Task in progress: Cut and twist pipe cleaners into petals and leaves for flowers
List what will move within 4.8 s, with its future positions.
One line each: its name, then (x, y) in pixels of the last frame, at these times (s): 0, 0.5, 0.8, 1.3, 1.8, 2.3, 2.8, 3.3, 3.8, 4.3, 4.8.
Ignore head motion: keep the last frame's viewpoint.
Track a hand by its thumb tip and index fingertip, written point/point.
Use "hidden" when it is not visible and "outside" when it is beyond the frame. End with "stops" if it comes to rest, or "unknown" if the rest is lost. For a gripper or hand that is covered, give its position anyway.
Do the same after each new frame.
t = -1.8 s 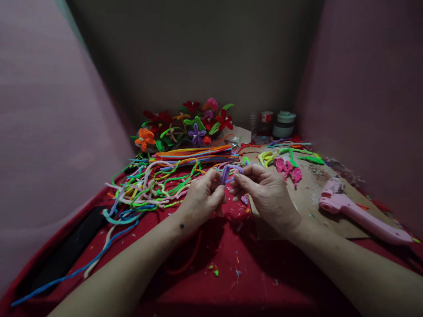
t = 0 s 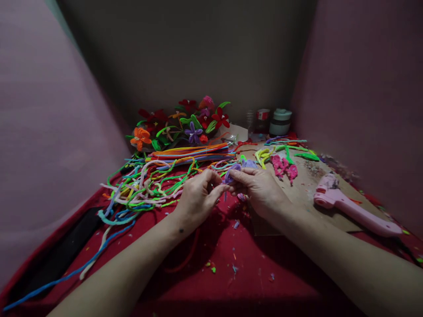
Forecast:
purple pipe cleaner petal: (230, 177) (230, 181) (226, 185) (218, 187) (219, 184) (218, 186) (220, 193) (230, 177) (233, 173) (230, 175) (230, 177)
left hand: (228, 187)/(222, 189) (232, 193)/(224, 202) (226, 179)/(223, 178) (217, 175)/(215, 182) (225, 182)/(220, 187) (227, 186)/(221, 188) (223, 181)/(221, 186) (224, 188)/(219, 195) (233, 185)/(229, 193) (231, 184)/(230, 189) (229, 182)/(227, 183)
right hand: (229, 171)/(230, 179) (230, 170)/(234, 178) (224, 180)/(228, 192) (218, 194)/(219, 205) (221, 193)/(220, 200) (219, 198)/(222, 203) (217, 197)/(221, 204) (225, 181)/(226, 186) (229, 175)/(232, 177) (229, 176)/(231, 180) (229, 180)/(232, 187)

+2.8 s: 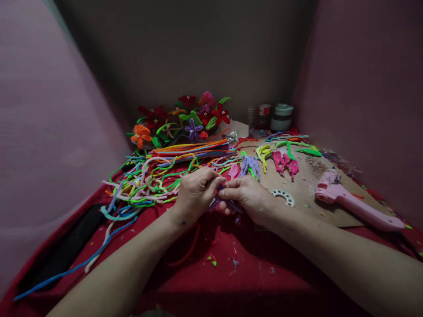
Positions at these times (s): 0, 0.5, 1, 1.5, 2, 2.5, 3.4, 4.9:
purple pipe cleaner petal: (220, 188) (230, 173) (232, 169) (230, 171) (230, 172) (231, 172) (234, 171) (220, 177)
left hand: (223, 177)/(221, 182) (224, 184)/(219, 191) (233, 181)/(229, 189) (231, 179)/(230, 185) (228, 178)/(227, 179) (226, 178)/(227, 181) (228, 185)/(228, 183) (225, 177)/(223, 182)
right hand: (217, 193)/(221, 200) (225, 177)/(226, 182) (229, 171)/(232, 173) (229, 172)/(231, 176) (229, 176)/(232, 183) (228, 177)/(230, 182) (232, 180)/(241, 183) (221, 191)/(225, 196)

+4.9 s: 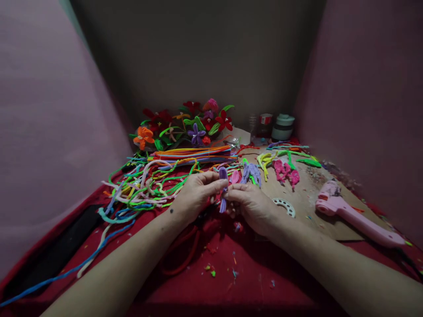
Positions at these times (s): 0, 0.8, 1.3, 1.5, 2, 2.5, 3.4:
purple pipe cleaner petal: (223, 183) (231, 191) (223, 174) (232, 170) (246, 168) (243, 164) (252, 164)
left hand: (228, 183)/(226, 189) (234, 201)/(227, 210) (228, 184)/(219, 188) (236, 180)/(227, 184) (251, 181)/(239, 182) (250, 175)/(239, 177) (258, 165)/(246, 168)
right hand: (224, 198)/(228, 203) (235, 181)/(231, 187) (218, 213)/(211, 215) (214, 221)/(210, 225) (213, 218)/(210, 221) stops

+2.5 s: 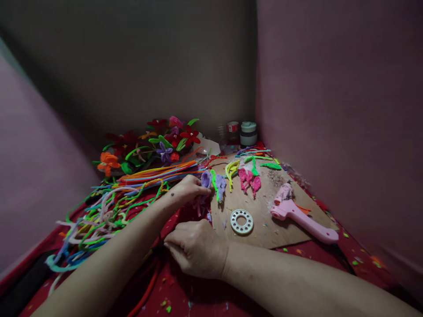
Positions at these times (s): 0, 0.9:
purple pipe cleaner petal: (206, 181) (215, 180)
left hand: (213, 192)/(203, 195) (220, 180)/(211, 184)

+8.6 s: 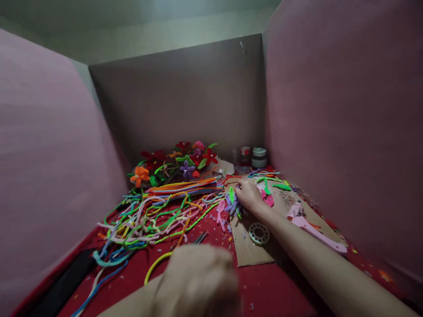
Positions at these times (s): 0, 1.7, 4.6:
right hand: (237, 189)/(234, 189) (252, 179)/(247, 173) unknown

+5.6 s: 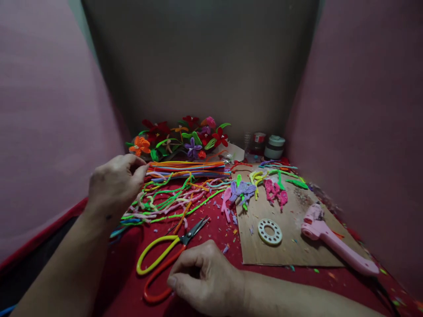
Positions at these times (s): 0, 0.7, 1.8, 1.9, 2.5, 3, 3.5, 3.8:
thin dark wire stem: hidden (221, 198) (209, 224) stops
left hand: (149, 166)/(148, 169) (208, 210)/(204, 221) (175, 229)/(194, 209) (176, 228)/(192, 214) (176, 191)/(180, 190) (121, 180)/(119, 181) unknown
right hand: (172, 282)/(167, 292) (218, 190)/(212, 201) (204, 208)/(206, 227) (202, 210)/(205, 228) (203, 211)/(205, 220) (203, 216)/(206, 217) (201, 218)/(206, 220) (201, 216)/(207, 217)

